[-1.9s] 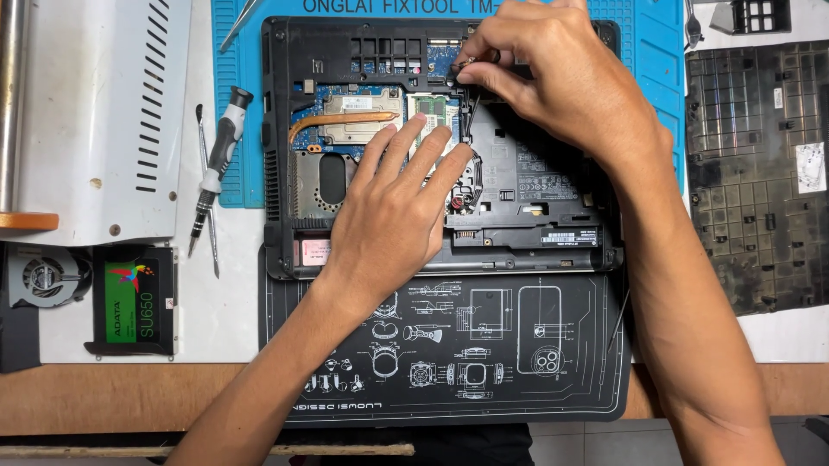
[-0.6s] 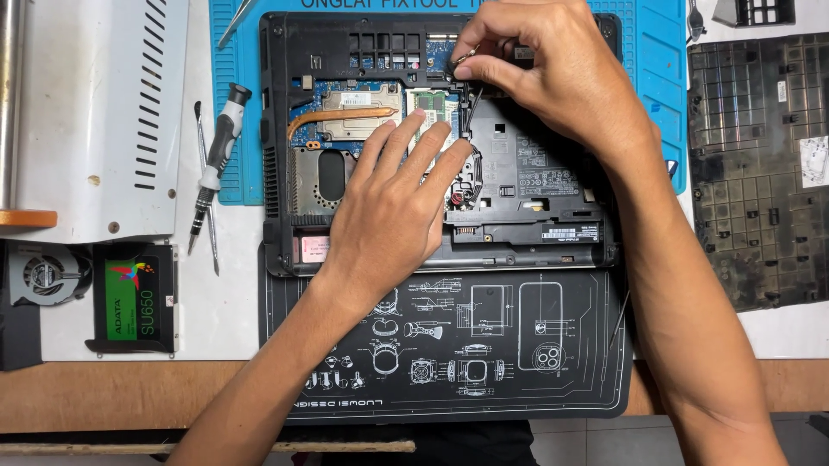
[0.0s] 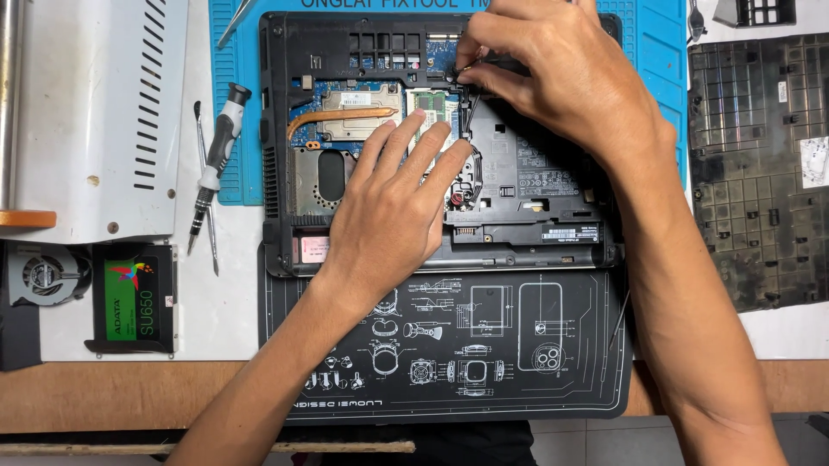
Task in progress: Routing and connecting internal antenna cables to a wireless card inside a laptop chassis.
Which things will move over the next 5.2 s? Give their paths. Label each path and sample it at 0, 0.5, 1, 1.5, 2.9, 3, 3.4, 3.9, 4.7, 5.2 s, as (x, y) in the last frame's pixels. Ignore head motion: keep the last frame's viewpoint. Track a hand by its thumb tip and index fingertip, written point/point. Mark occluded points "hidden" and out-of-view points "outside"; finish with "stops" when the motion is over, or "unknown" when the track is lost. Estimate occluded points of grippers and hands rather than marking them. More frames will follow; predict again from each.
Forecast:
left hand: (432, 182)/(465, 147) (434, 180)/(465, 147) (431, 181)/(464, 146) (430, 183)/(465, 147) (461, 74)/(452, 75) (462, 75)/(454, 74) (458, 78)/(451, 76) (447, 77)/(446, 80) (455, 75)/(456, 80) (437, 80)/(436, 77)
right hand: (464, 72)/(473, 68) (471, 75)/(477, 77) (470, 74)/(473, 68) (463, 70)/(478, 70) (454, 70)/(470, 66) (456, 66)/(476, 64) (458, 70)/(479, 47) (470, 101)/(489, 70) (479, 96)/(493, 82) (480, 93)/(483, 80)

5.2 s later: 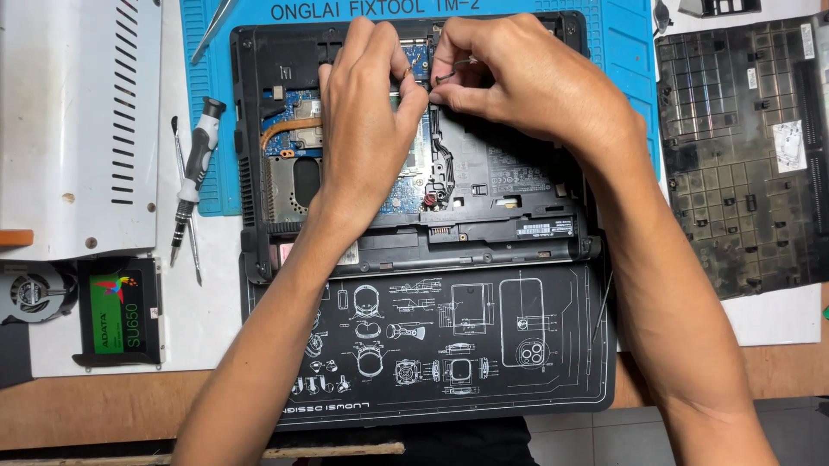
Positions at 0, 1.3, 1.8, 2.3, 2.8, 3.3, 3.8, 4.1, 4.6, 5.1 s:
left hand: (403, 84)/(400, 82) (417, 98)/(428, 57) (403, 74)/(411, 59) (406, 75)/(407, 61) (399, 84)/(415, 75) (428, 107)/(425, 75) (404, 98)/(416, 73) (411, 74)/(417, 64) (419, 69)/(419, 50) (419, 71)/(413, 51)
right hand: (448, 95)/(449, 82) (448, 96)/(456, 88) (443, 96)/(453, 88) (446, 100)/(450, 84) (445, 104)/(453, 95) (447, 100)/(447, 87) (432, 93)/(439, 83) (450, 78)/(450, 74) (436, 79)/(445, 75) (444, 83)/(440, 76)

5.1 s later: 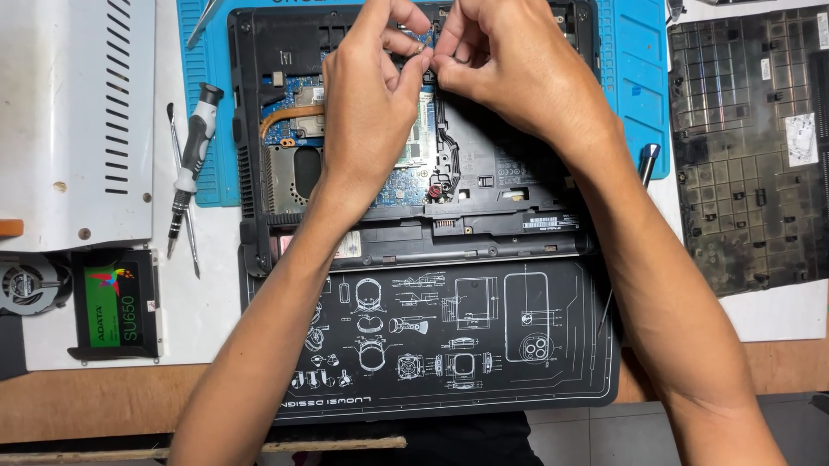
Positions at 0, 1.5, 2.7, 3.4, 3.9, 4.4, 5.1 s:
thin black antenna cables: (430, 60) (429, 60) (433, 59) (438, 62) (439, 61) (430, 60) (447, 57)
left hand: (425, 55)/(420, 34) (396, 77)/(437, 48) (384, 99)/(436, 58) (413, 62)/(445, 78) (402, 66)/(443, 81) (401, 65)/(421, 49) (420, 52)/(431, 76)
right hand: (451, 69)/(447, 62) (425, 62)/(448, 56) (440, 63)/(445, 56) (449, 62)/(442, 51) (450, 55)/(449, 64) (448, 62)/(448, 63) (458, 58)/(452, 60)

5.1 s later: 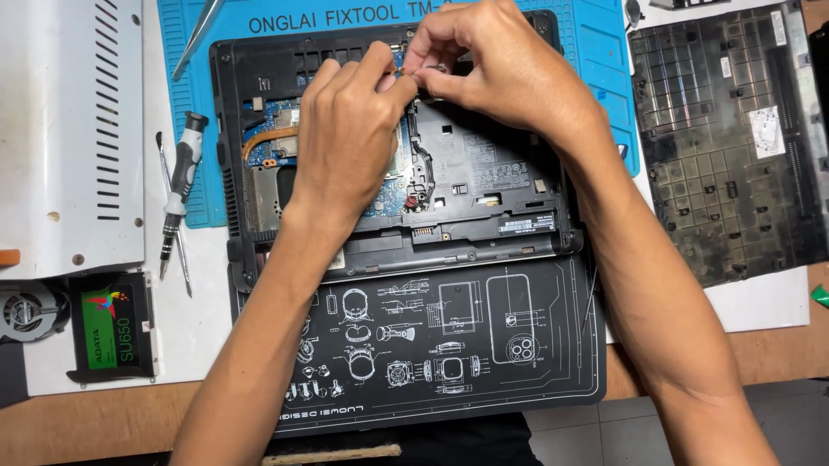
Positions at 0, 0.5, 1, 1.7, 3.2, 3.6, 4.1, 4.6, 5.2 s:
thin black antenna cables: (411, 75) (410, 76) (387, 81) (384, 76) (376, 75) (380, 68) (380, 72) (395, 51) (403, 42)
left hand: (384, 72)/(398, 93) (379, 92)/(402, 89) (375, 94)/(378, 65) (371, 93)/(381, 67) (367, 94)/(360, 67) (363, 92)/(371, 68) (365, 92)/(371, 68) (364, 91)/(383, 67) (386, 87)/(387, 61)
right hand: (421, 75)/(416, 77) (421, 76)/(416, 76) (401, 76)/(400, 76) (390, 74)/(387, 68) (398, 73)/(369, 58) (377, 71)/(370, 62) (396, 67)/(396, 64) (403, 45)/(400, 40) (444, 32)/(437, 37)

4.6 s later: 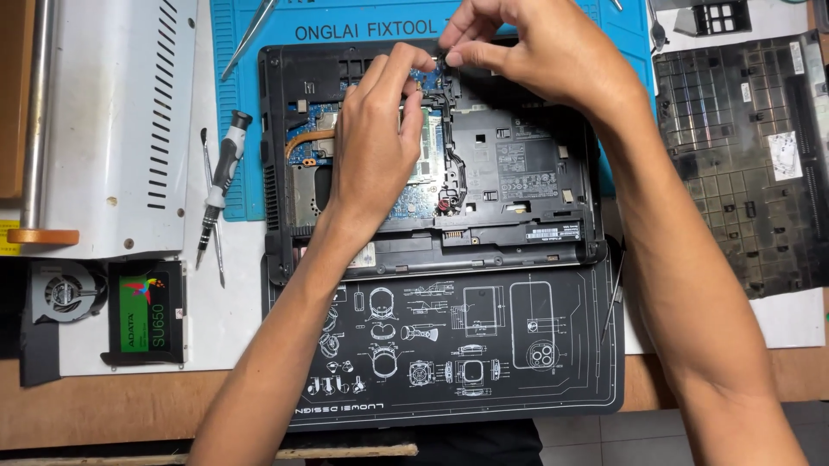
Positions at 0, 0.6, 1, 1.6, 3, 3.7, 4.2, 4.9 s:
thin black antenna cables: (440, 62) (449, 54) (449, 54) (455, 53) (450, 61) stops
left hand: (411, 97)/(433, 76) (433, 94)/(438, 70) (459, 17)/(442, 28) (444, 51)/(454, 44) (439, 49)/(447, 54) (438, 52)/(447, 56) (445, 53)/(448, 57) (434, 49)/(439, 60)
right hand: (450, 57)/(447, 51) (492, 47)/(485, 50) (576, 27)/(566, 28) (594, 19)/(584, 16) (582, 23)/(572, 20) (580, 24)/(570, 21) stops

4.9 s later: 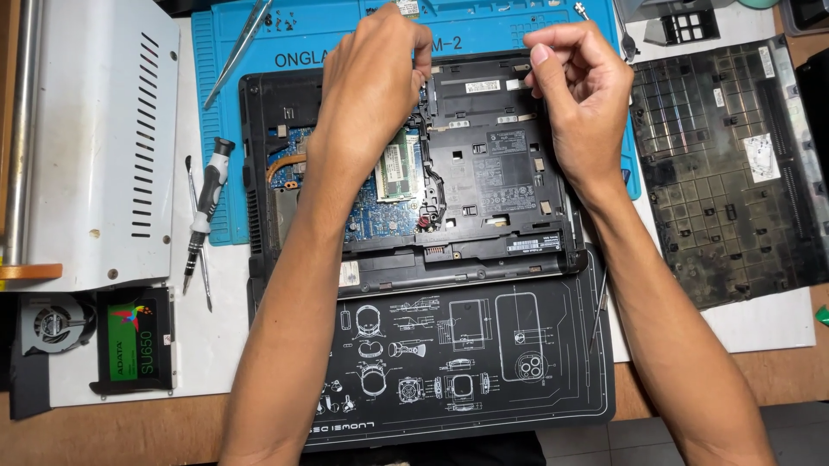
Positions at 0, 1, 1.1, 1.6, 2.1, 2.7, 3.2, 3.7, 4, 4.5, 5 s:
thin black antenna cables: (424, 85) (417, 94) (416, 92) (416, 94) (415, 97) (420, 102) (415, 106) (419, 103) (420, 103) (417, 99) (417, 93)
left hand: (407, 71)/(411, 82) (401, 85)/(369, 67) (388, 87)/(373, 76) (387, 89)/(390, 105) (396, 100)/(407, 109) (408, 100)/(416, 105) (403, 110)/(414, 109) (409, 103)/(417, 105) (410, 106)/(417, 107) (408, 103)/(414, 106) (403, 92)/(411, 100)
right hand: (537, 47)/(530, 43) (479, 69)/(474, 74) (467, 62)/(464, 68) (434, 57)/(428, 56) (426, 76)/(408, 77) (421, 85)/(413, 82) (414, 93)/(413, 82) (422, 96)/(419, 80) stops

